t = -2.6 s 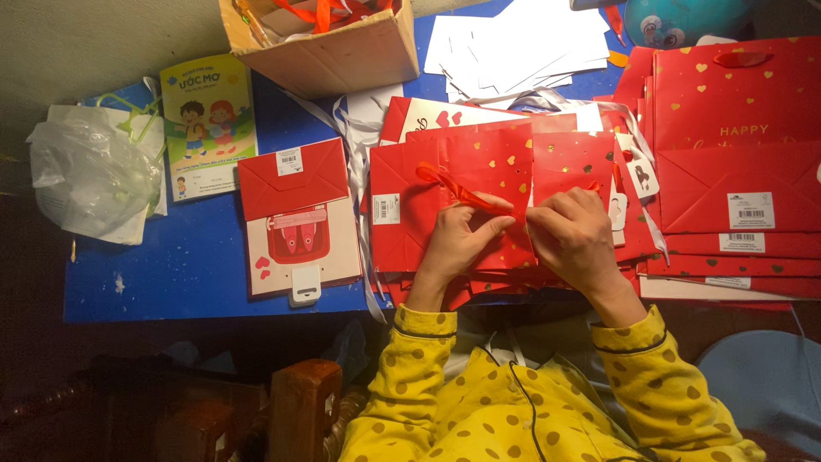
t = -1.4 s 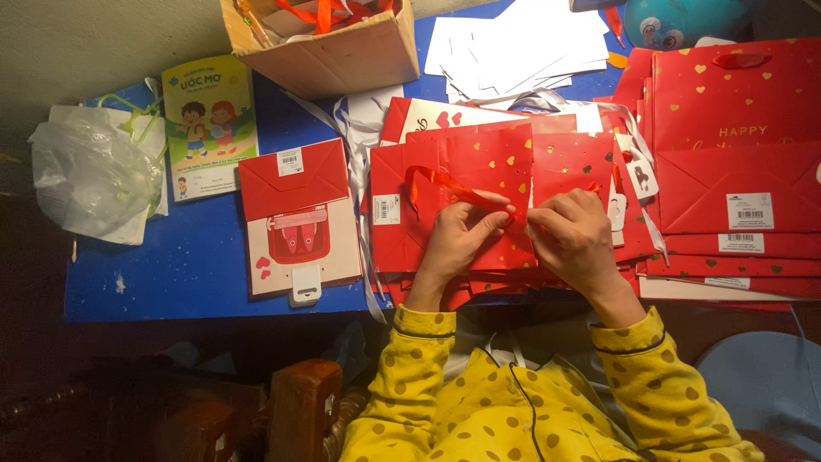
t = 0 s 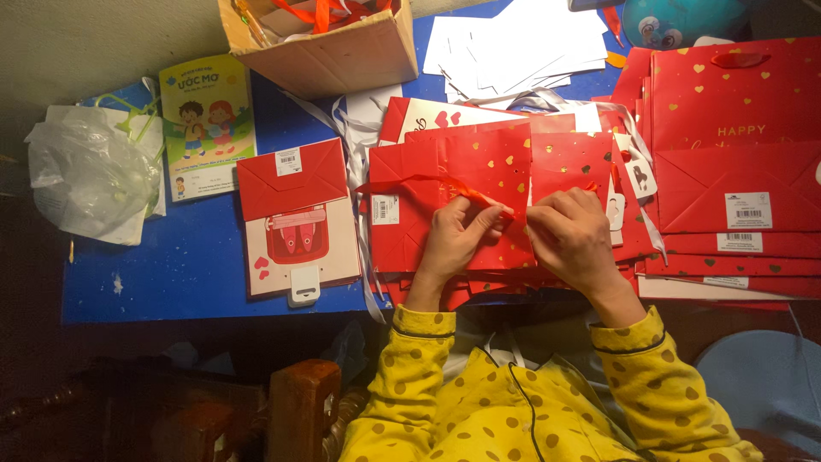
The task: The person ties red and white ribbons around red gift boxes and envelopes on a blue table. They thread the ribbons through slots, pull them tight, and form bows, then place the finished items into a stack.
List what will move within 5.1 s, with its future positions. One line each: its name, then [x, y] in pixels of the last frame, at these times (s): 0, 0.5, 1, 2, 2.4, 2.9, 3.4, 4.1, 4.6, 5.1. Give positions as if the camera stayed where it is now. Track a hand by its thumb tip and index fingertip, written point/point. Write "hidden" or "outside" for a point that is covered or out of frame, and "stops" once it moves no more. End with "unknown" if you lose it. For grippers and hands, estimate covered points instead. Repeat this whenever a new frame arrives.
red gift bag with gold hearts: [452, 196] [453, 195] [453, 198] [460, 200] [454, 201] [458, 204] [460, 204] [452, 207] [454, 208] [463, 211]
red satin ribbon: [455, 187] [453, 183] [457, 189] [456, 231] [505, 249] [484, 276] [482, 279] [477, 282] [483, 287] [490, 289]
left hand: [497, 208]/[502, 210] [490, 203]/[495, 199] [491, 202]/[501, 197] [344, 234]/[372, 210] [456, 299]/[489, 294] [490, 163]/[502, 157] [490, 168]/[493, 166] [494, 174]/[497, 170] [499, 182]/[503, 180] [504, 177]/[507, 176]
right hand: [530, 224]/[530, 216] [530, 219]/[530, 213] [527, 221]/[539, 214] [532, 221]/[543, 216] [528, 222]/[536, 208] [538, 229]/[520, 212] [545, 235]/[528, 229] [525, 188]/[530, 158] [517, 177]/[534, 177] [533, 172]/[536, 166]

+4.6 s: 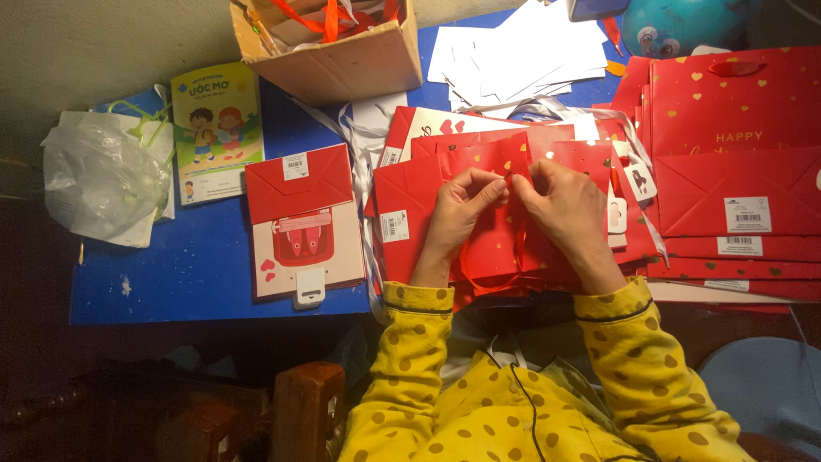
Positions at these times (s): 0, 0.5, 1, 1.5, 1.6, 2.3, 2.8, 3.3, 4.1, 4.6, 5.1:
red satin ribbon: [482, 287] [489, 289] [491, 296] [491, 295] [491, 295] [491, 293] [490, 289] [500, 270] [498, 270] [498, 250] [498, 249]
left hand: [498, 184]/[502, 182] [503, 179]/[506, 178] [512, 187]/[505, 196] [517, 185]/[512, 191] [517, 185]/[512, 191] [516, 186]/[511, 191] [511, 184]/[509, 176] stops
right hand: [516, 180]/[533, 179] [531, 174]/[534, 168] [532, 189]/[529, 165] [546, 186]/[529, 175] [546, 186]/[529, 175] [534, 183]/[525, 168] [535, 180]/[535, 174] [567, 160]/[569, 154] [533, 183]/[531, 175] [564, 167]/[562, 167] [540, 180]/[536, 160]

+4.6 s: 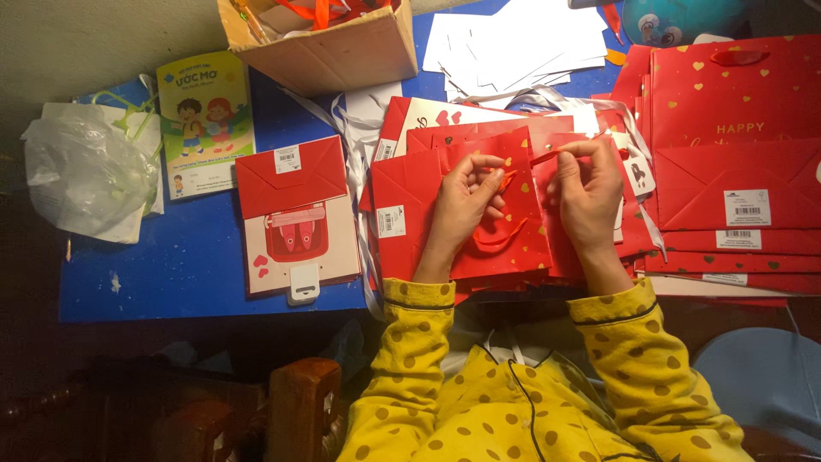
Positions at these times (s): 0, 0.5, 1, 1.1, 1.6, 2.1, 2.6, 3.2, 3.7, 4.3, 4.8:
red satin ribbon: [495, 241] [495, 240] [496, 241] [496, 238] [496, 236] [497, 229] [498, 230] [500, 226] [501, 223] [507, 219] [511, 208]
right hand: [561, 155]/[560, 156] [537, 168]/[533, 148] [532, 176]/[530, 170] [532, 172]/[533, 167] [526, 176]/[522, 160] [534, 165]/[537, 165] [531, 178]/[526, 164] [531, 172]/[529, 156] [534, 168]/[535, 168] [542, 167]/[545, 169] [559, 156]/[559, 166]

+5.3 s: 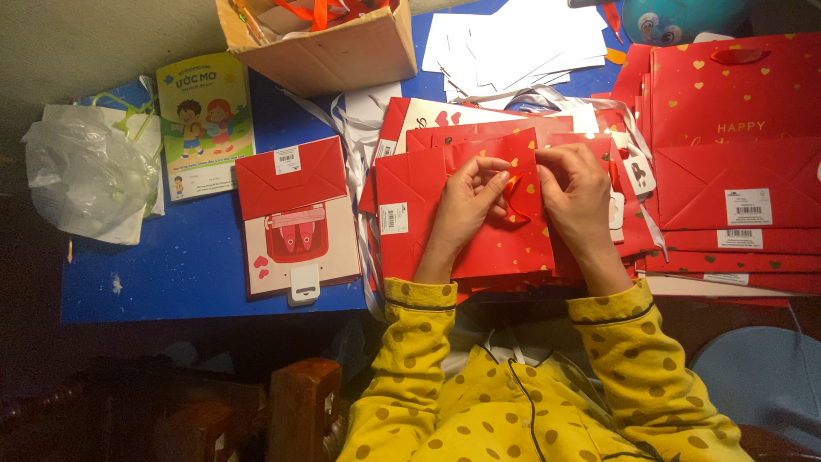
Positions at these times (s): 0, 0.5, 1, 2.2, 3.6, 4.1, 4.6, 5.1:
red gift bag with gold hearts: [463, 205] [463, 205] [463, 205] [455, 211] [486, 224] [476, 205] [460, 262] [460, 262]
red satin ribbon: [511, 204] [512, 203] [524, 198] [505, 187] [556, 196] [562, 188] [567, 182] [567, 182]
cream 'Packed with Love' gift bag: [298, 216] [298, 216] [298, 216] [298, 216] [298, 216] [298, 216] [279, 204] [279, 211]
left hand: [505, 173]/[510, 166] [504, 175]/[509, 167] [508, 176]/[511, 168] [505, 190]/[493, 152] [550, 211]/[541, 167] [521, 222]/[522, 189] [355, 233]/[317, 208] [325, 231]/[311, 215]
right hand: [538, 165]/[539, 153] [541, 161]/[542, 159] [555, 156]/[552, 159] [535, 198]/[521, 193] [560, 242]/[570, 192] [517, 211]/[520, 168] [372, 276]/[354, 250] [379, 287]/[361, 268]

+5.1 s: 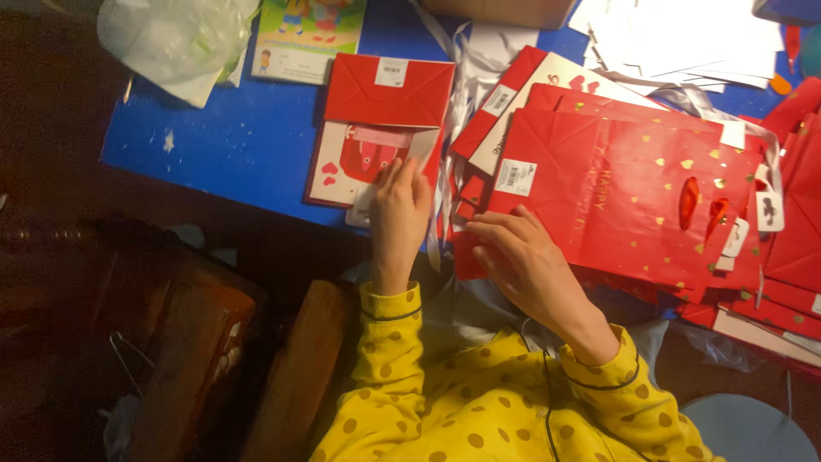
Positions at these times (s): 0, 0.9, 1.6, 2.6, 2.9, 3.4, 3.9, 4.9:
cream 'Packed with Love' gift bag: [381, 135] [638, 184] [660, 146] [619, 185] [619, 183] [619, 183] [619, 183] [608, 177]
red satin ribbon: hidden hidden outside [650, 148] [640, 178] [717, 193] [701, 268] [676, 275]
left hand: [423, 173]/[414, 151] [585, 307]/[569, 265] outside [650, 226]/[684, 179] [649, 249]/[688, 231] [646, 288]/[677, 281] [612, 354]/[632, 356] [641, 235]/[638, 203]
right hand: [478, 252]/[469, 226] [670, 221]/[701, 183] [592, 234]/[607, 201] [666, 241]/[643, 241] [696, 230]/[670, 225] [725, 229]/[708, 219] [771, 201]/[753, 197] [715, 202]/[704, 196]

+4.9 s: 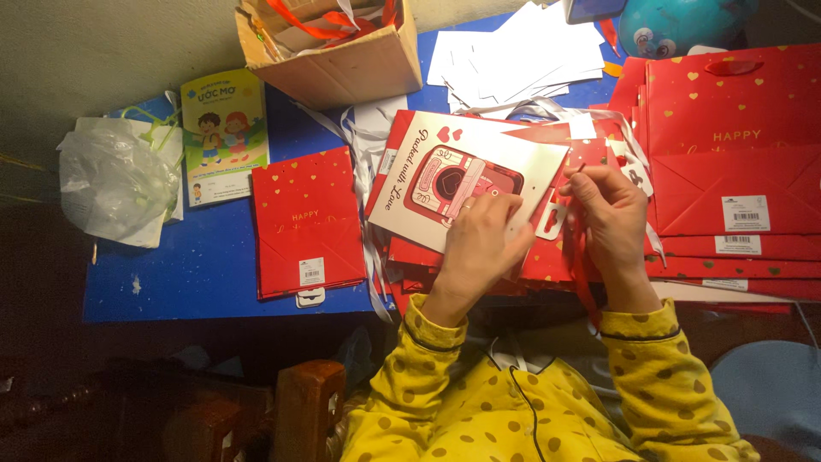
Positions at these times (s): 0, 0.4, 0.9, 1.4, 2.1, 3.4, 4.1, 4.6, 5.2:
red satin ribbon: [577, 250] [580, 276] [571, 278] [575, 273] [579, 277] [578, 277] [573, 274] [504, 193] [500, 198]
left hand: [529, 226]/[517, 200] [515, 187]/[510, 185] [516, 204]/[511, 193] [517, 200]/[511, 189] [512, 199]/[519, 197] [517, 204]/[524, 196] [516, 204]/[520, 192] [504, 190]/[505, 191] [517, 207]/[516, 182]
right hand: [578, 177]/[570, 174] [553, 189]/[552, 177] [531, 202]/[535, 196] [530, 203]/[532, 198] [527, 210]/[531, 205] [528, 209]/[533, 204] [527, 209]/[533, 203] [530, 210]/[534, 206] [533, 205]/[536, 203]

